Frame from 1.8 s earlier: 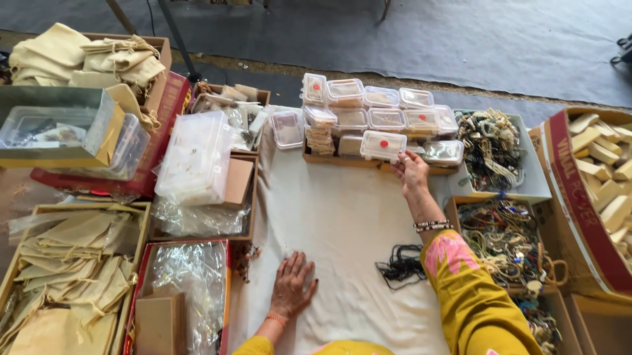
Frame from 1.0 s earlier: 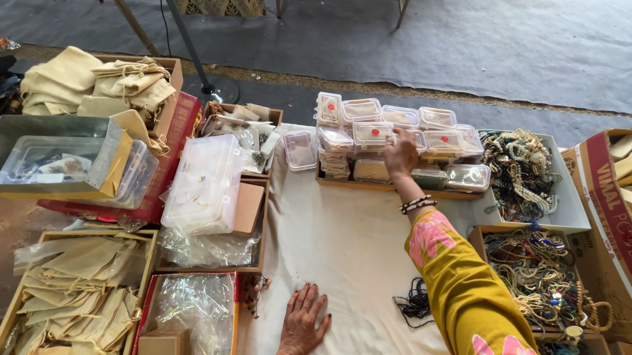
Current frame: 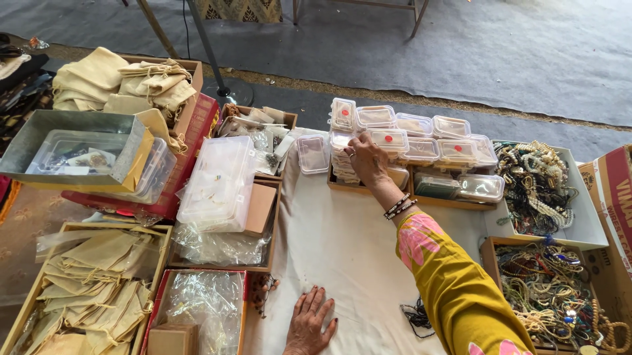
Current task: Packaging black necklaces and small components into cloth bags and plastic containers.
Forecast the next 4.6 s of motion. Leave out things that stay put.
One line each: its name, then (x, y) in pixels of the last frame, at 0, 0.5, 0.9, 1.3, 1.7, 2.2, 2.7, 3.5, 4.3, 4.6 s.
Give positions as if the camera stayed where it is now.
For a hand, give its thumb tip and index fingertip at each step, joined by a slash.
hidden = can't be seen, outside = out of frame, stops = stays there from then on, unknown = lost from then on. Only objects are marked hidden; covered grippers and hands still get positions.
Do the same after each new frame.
black multi-strand bead necklace: (417, 317) (417, 317) (417, 317) (417, 317) (449, 312) (427, 336) (417, 339) (413, 339) (413, 341) (422, 338)
small pink cloth: hidden (485, 319) (485, 319) (478, 325) (476, 322) (476, 322) (462, 309) (444, 303) (435, 302) (369, 328)
left hand: (333, 321)/(330, 300) (333, 318)/(330, 298) (334, 314)/(332, 295) (332, 312)/(330, 294) (333, 312)/(331, 295) (355, 330)/(363, 315) (368, 339)/(368, 334) (362, 342)/(358, 333) stops
right hand: (345, 149)/(351, 145) (351, 196)/(356, 190) (427, 268)/(429, 267) (481, 288)/(480, 285) (404, 319)/(414, 298) (429, 324)/(430, 311) (458, 315)/(457, 312) (445, 306)/(445, 295) (443, 317)/(440, 295) (375, 342)/(365, 323)

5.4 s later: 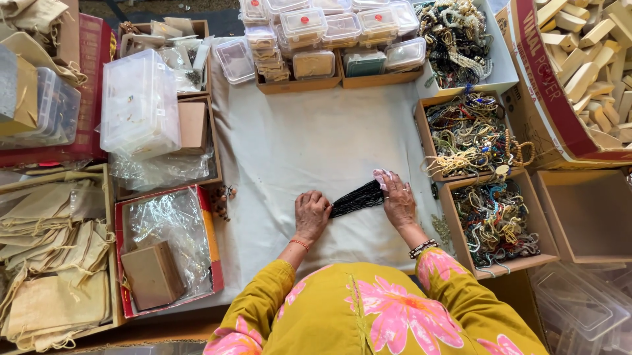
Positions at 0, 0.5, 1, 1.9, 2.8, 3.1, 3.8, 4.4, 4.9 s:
black multi-strand bead necklace: (357, 199) (362, 196) (353, 200) (350, 202) (353, 197) (357, 195) (387, 147) (340, 185) (338, 186)
small pink cloth: (381, 178) (325, 203) (378, 175) (352, 190) (386, 195) (386, 195) (389, 195) (383, 194) (316, 209)
left hand: (331, 208)/(327, 205) (325, 218)/(322, 212) (324, 219)/(322, 213) (325, 218)/(324, 213) (324, 214)/(317, 202) (328, 206)/(325, 200) (389, 148)/(391, 142) (326, 223)/(322, 207) (311, 229)/(313, 222)
right hand: (385, 189)/(384, 173) (339, 208)/(329, 201) (385, 184)/(385, 171) (358, 198)/(349, 189) (389, 203)/(391, 190) (390, 203)/(392, 188) (391, 204)/(393, 189) (388, 203)/(390, 189) (331, 214)/(316, 204)

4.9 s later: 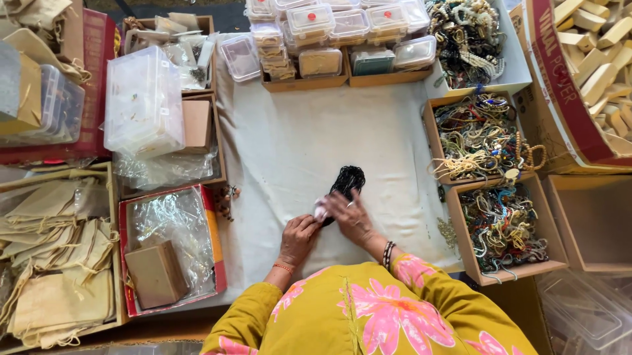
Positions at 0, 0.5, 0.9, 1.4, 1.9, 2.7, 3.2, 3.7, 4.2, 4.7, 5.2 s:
small pink cloth: (322, 209) (314, 213) (357, 169) (333, 190) (317, 216) (325, 201) (320, 211) (358, 166) (356, 170) (330, 200) (318, 210)
right hand: (337, 215)/(322, 204) (334, 209)/(320, 200) (361, 175)/(357, 159) (344, 197)/(332, 182) (330, 219)/(319, 214) (341, 207)/(327, 198) (332, 216)/(321, 206) (367, 177)/(357, 168) (365, 177)/(357, 162) (341, 211)/(330, 200) (328, 217)/(320, 204)

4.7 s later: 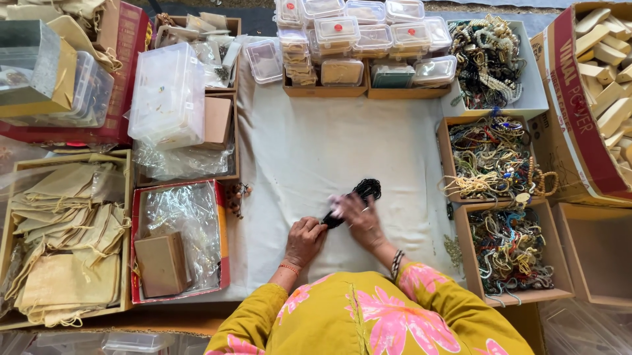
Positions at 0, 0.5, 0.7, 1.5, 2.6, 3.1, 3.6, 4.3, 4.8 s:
black multi-strand bead necklace: (357, 198) (357, 198) (346, 204) (349, 207) (357, 199) (344, 208) (350, 205) (355, 204) (354, 209)
small pink cloth: (338, 206) (326, 215) (350, 196) (367, 180) (326, 217) (361, 182) (373, 182) (401, 200) (404, 204)
right hand: (347, 218)/(337, 207) (335, 223)/(328, 210) (358, 204)/(353, 195) (374, 188)/(365, 178) (335, 230)/(326, 221) (371, 193)/(359, 186) (384, 191)/(373, 178) (409, 211)/(406, 198) (404, 216)/(401, 201)

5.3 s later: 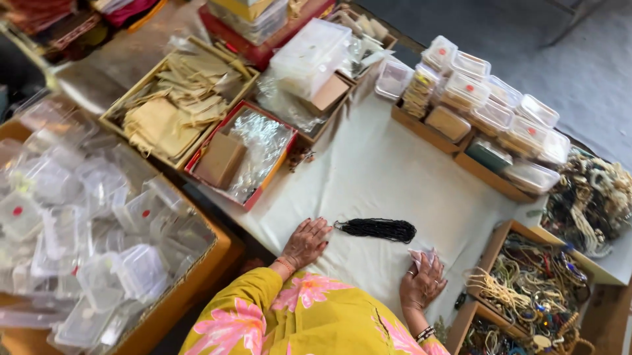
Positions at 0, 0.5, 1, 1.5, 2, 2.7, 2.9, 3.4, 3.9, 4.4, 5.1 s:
small pink cloth: (423, 258) (424, 254) (426, 253) (433, 250) (432, 253) (435, 251) (433, 248) (430, 249) (423, 251) (422, 255) (420, 270)
left hand: (325, 241)/(331, 228) (328, 242)/(330, 230) (329, 241)/(330, 229) (327, 239)/(331, 230) (231, 156)/(232, 148) (153, 164)/(144, 156) (177, 153)/(169, 144) (248, 152)/(244, 152) (254, 142)/(251, 139) (250, 131)/(247, 131) (247, 150)/(241, 136)
right hand: (414, 265)/(423, 253) (416, 261)/(425, 250) (416, 260)/(426, 249) (420, 255)/(426, 246) (423, 260)/(419, 249) (429, 257)/(427, 252) (424, 255)/(424, 248) (420, 253)/(420, 245) (412, 256)/(420, 244) (409, 258)/(418, 245) (270, 163)/(275, 160)

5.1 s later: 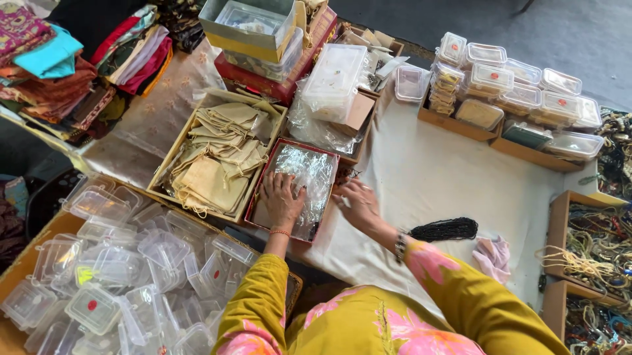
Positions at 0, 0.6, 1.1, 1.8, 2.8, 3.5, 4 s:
small clear plastic bag: hidden (318, 178) (406, 209) (457, 269) (475, 205) (469, 211) (465, 202)
left hand: (302, 189)/(292, 177) (304, 193)/(291, 178) (301, 190)/(285, 173) (451, 248)/(455, 238) (446, 205)/(445, 207) (446, 224)/(437, 225) (463, 234)/(454, 235)
right hand: (333, 197)/(336, 193) (324, 189)/(323, 188) (431, 225)/(425, 226) (474, 269)/(467, 270) (460, 240)/(476, 221) (451, 233)/(466, 237) (474, 220)/(480, 223)

